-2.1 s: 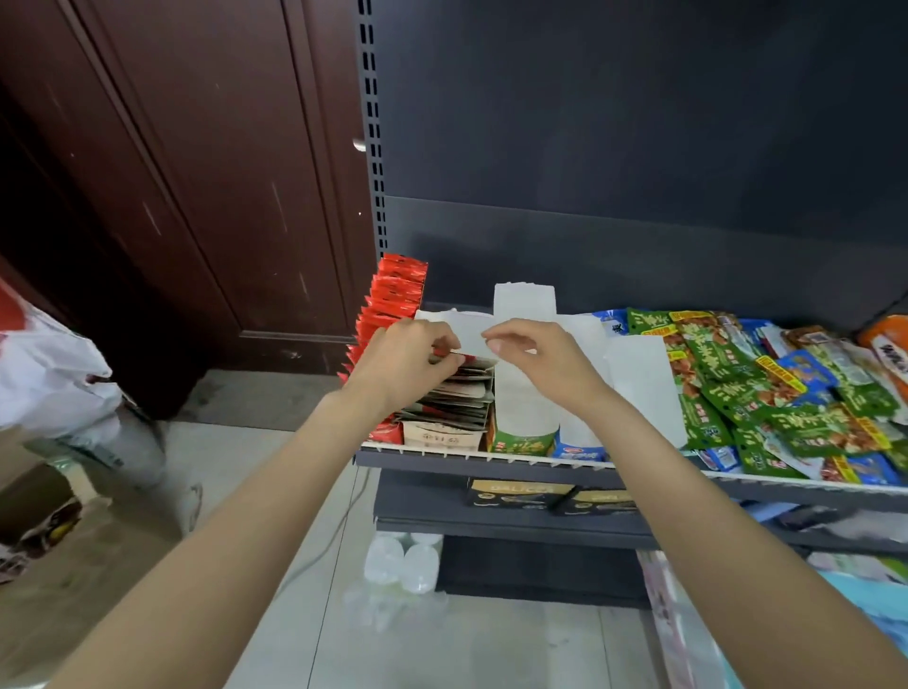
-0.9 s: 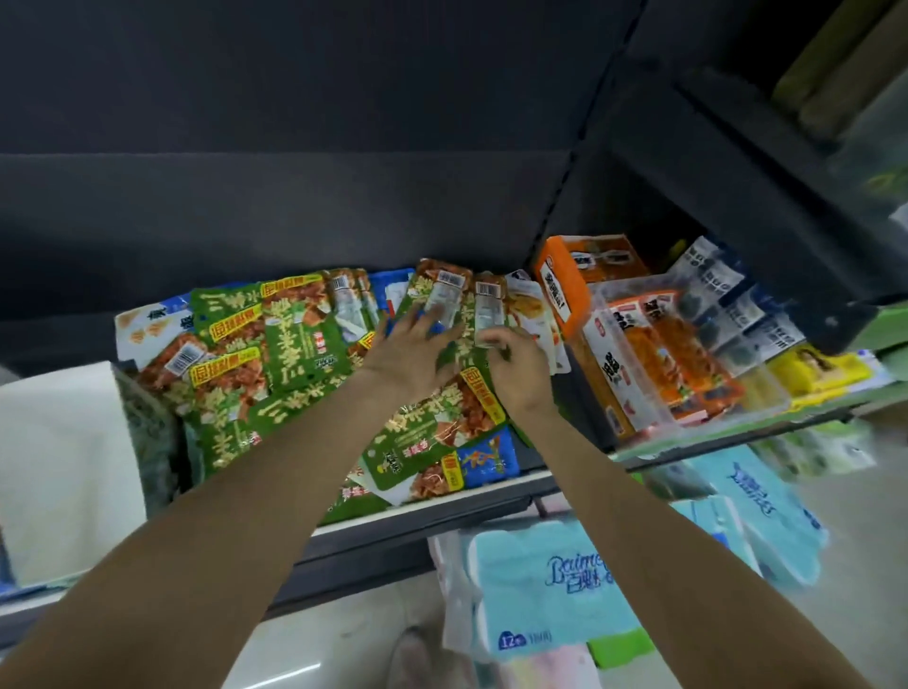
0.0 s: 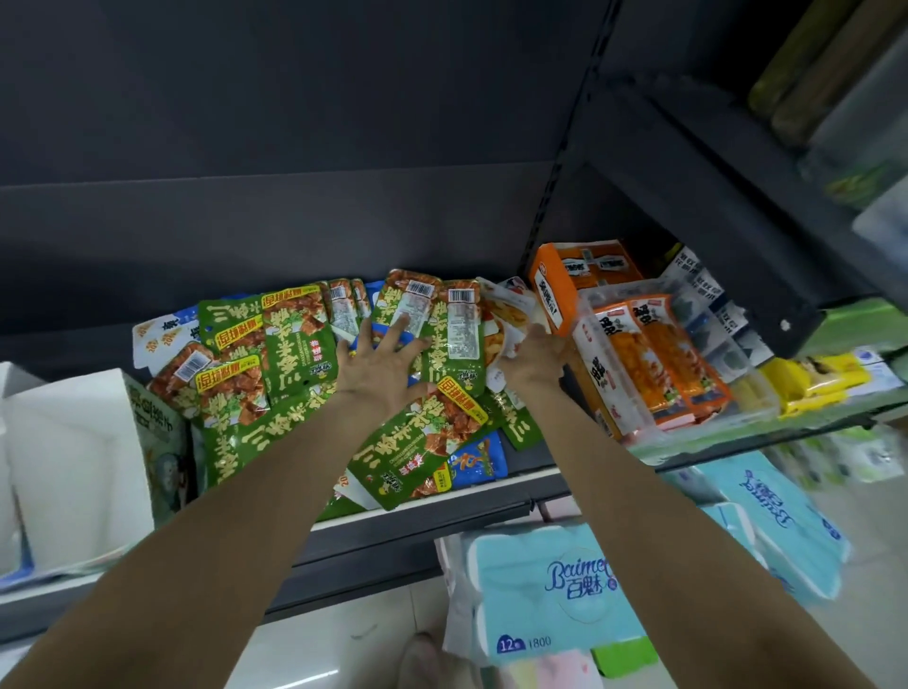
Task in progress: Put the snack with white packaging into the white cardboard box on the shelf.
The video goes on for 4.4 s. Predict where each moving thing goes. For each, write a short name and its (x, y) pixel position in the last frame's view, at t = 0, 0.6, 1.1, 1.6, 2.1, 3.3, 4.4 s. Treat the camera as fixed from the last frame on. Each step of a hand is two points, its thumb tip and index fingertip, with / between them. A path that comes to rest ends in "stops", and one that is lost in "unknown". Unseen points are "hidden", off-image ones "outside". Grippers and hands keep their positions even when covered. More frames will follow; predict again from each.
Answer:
white enoki mushroom snack packet: (511, 315) (482, 329) (388, 274) outside outside outside hidden
white enoki mushroom snack packet: hidden hidden hidden (477, 350) (477, 350) (477, 350) (487, 315)
left hand: (435, 381)/(429, 330) (411, 358)/(398, 336) (357, 276)/(362, 274) outside outside (4, 411)/(39, 377) (424, 388)/(415, 321)
right hand: (499, 357)/(528, 329) (506, 323)/(501, 326) (447, 299)/(470, 283) (30, 378)/(23, 383) outside (187, 424)/(200, 398) (488, 327)/(494, 313)

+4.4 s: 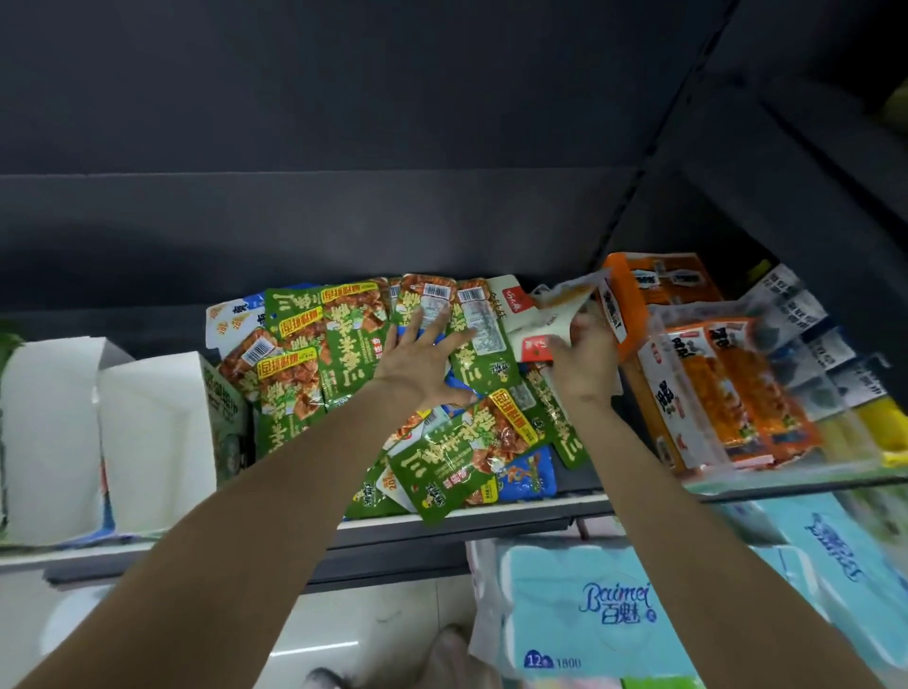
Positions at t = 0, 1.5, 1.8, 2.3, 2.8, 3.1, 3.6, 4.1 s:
white enoki mushroom snack packet: (549, 325) outside outside outside hidden hidden hidden hidden
white enoki mushroom snack packet: hidden (570, 342) (570, 342) (570, 342) (570, 342) (573, 327) (548, 318) (352, 328)
left hand: (477, 394)/(473, 325) outside outside outside (439, 371)/(417, 300) (455, 394)/(428, 313) (457, 364)/(431, 310) (320, 318)/(329, 297)
right hand: (549, 338)/(556, 324) outside outside (43, 385)/(18, 379) (507, 370)/(526, 351) (536, 373)/(556, 341) (553, 347)/(543, 333) (394, 324)/(414, 304)

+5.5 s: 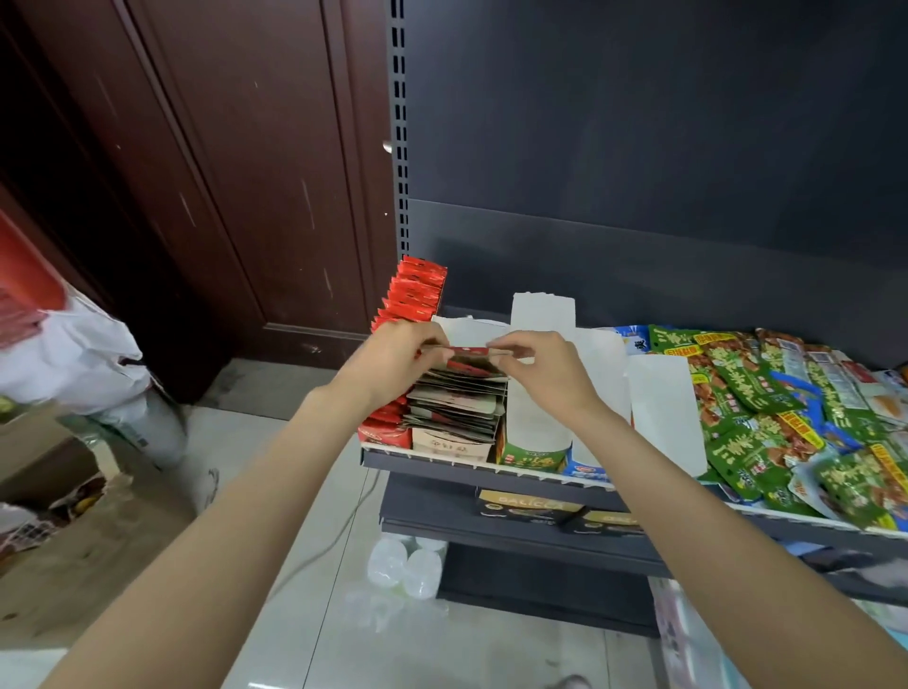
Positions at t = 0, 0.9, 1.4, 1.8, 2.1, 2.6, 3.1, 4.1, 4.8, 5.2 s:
white enoki mushroom snack packet: (860, 384) (860, 384) (866, 377) outside (907, 350) (739, 315) (494, 319) (484, 361) hidden hidden
white enoki mushroom snack packet: hidden hidden hidden hidden hidden (864, 388) (864, 388) (864, 388) (865, 387) (883, 387)
left hand: (448, 351)/(447, 351) (829, 393)/(810, 374) (842, 436)/(807, 365) (843, 434)/(805, 368) (898, 371)/(829, 314) (731, 294)/(735, 278) (469, 293)/(468, 292) (679, 366)/(682, 335) (825, 431)/(796, 368) (827, 432)/(797, 366)
right hand: (495, 354)/(488, 346) (863, 434)/(853, 425) (885, 386)/(876, 383) outside outside (765, 318)/(761, 302) (527, 319)/(519, 315) (706, 382)/(691, 377) (850, 410)/(868, 372) outside

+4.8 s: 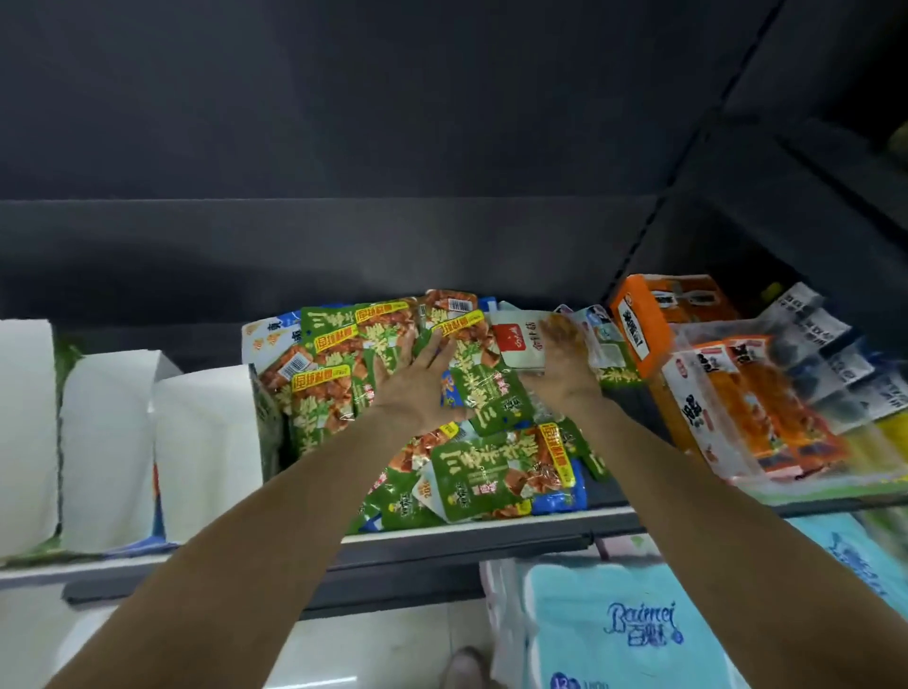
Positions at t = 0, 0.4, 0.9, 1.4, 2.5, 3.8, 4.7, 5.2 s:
white enoki mushroom snack packet: (536, 340) (534, 341) (412, 356) outside hidden hidden hidden hidden
white enoki mushroom snack packet: hidden hidden hidden (482, 360) (482, 360) (542, 346) (209, 364) outside
left hand: (474, 407)/(451, 334) (475, 408)/(452, 332) (402, 360)/(398, 324) outside outside (465, 392)/(465, 350) (149, 336)/(188, 354) outside
right hand: (518, 370)/(542, 319) (557, 339)/(562, 362) (438, 327)/(447, 293) outside outside (565, 369)/(558, 365) (254, 346)/(262, 336) outside

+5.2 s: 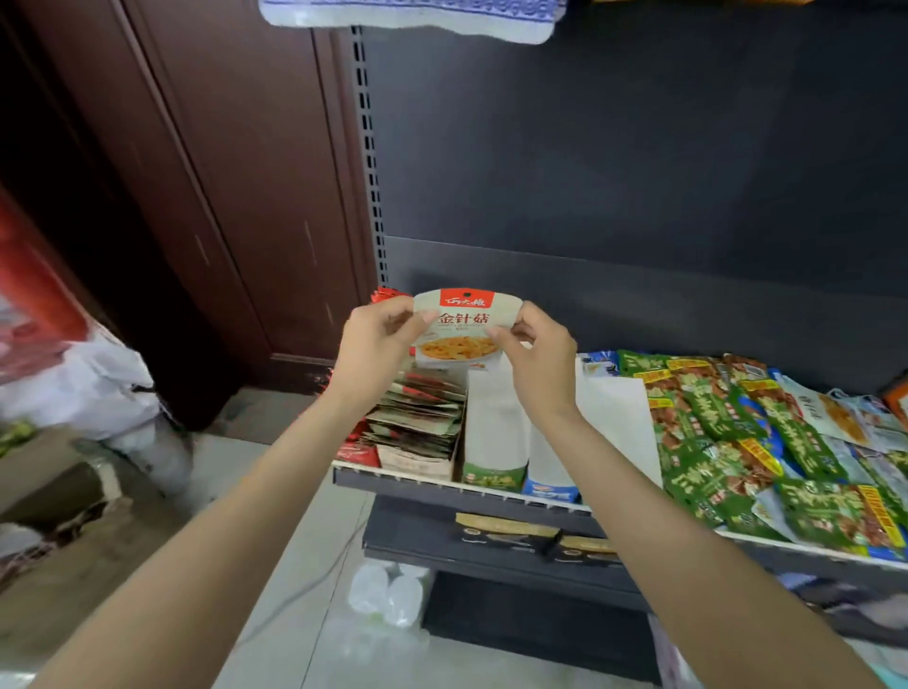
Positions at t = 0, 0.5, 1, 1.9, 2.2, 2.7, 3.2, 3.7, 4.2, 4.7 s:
white enoki mushroom snack packet: (461, 330) (428, 354) (427, 368) hidden hidden hidden hidden (431, 366) stops
white enoki mushroom snack packet: (829, 412) (829, 412) (829, 412) (829, 412) (827, 412) (857, 411) (820, 391) (634, 335) (463, 310) (436, 333)
left hand: (430, 311)/(439, 314) (398, 339)/(402, 333) (402, 365)/(408, 357) (799, 420)/(774, 391) (794, 455)/(771, 394) (824, 437)/(780, 390) (819, 370)/(835, 378) (612, 319)/(621, 326) (443, 282)/(449, 288) (410, 319)/(411, 329)
right hand: (494, 324)/(499, 322) (458, 351)/(464, 353) (444, 370)/(442, 365) (842, 437)/(833, 433) (820, 439)/(829, 395) outside (839, 392)/(855, 356) (662, 341)/(657, 348) (490, 318)/(485, 312) (469, 342)/(466, 348)

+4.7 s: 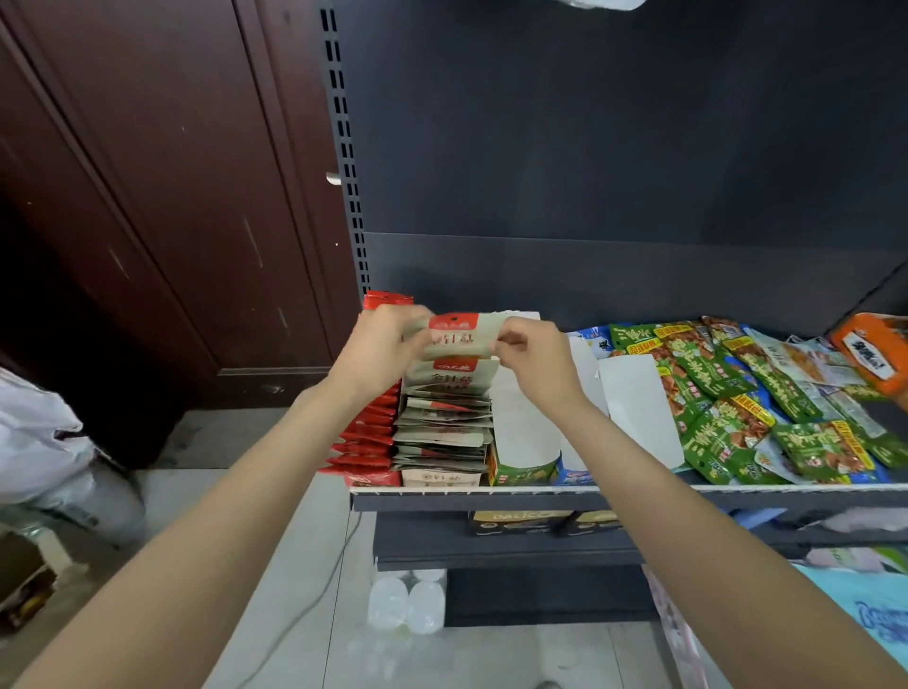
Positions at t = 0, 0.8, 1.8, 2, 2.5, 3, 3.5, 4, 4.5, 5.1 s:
white enoki mushroom snack packet: (455, 337) (453, 366) (453, 366) (453, 366) (453, 366) (453, 366) (453, 366) (453, 366) hidden hidden
white enoki mushroom snack packet: (785, 358) (785, 358) (783, 369) (784, 368) (830, 345) (692, 306) (498, 310) (448, 344) (466, 366) (472, 365)
left hand: (433, 327)/(434, 337) (606, 330)/(608, 336) (781, 389)/(758, 364) (771, 398)/(759, 366) (785, 357)/(762, 331) (677, 284)/(676, 292) (466, 294)/(462, 295) (417, 338)/(415, 347) (465, 350)/(470, 355) (750, 367)/(747, 361)
right hand: (492, 342)/(490, 349) (636, 344)/(621, 340) (792, 379)/(800, 361) (791, 387)/(793, 348) (859, 317)/(856, 316) (737, 292)/(741, 291) (540, 301)/(538, 300) (483, 340)/(482, 348) (490, 353)/(482, 364) (765, 392)/(754, 390)

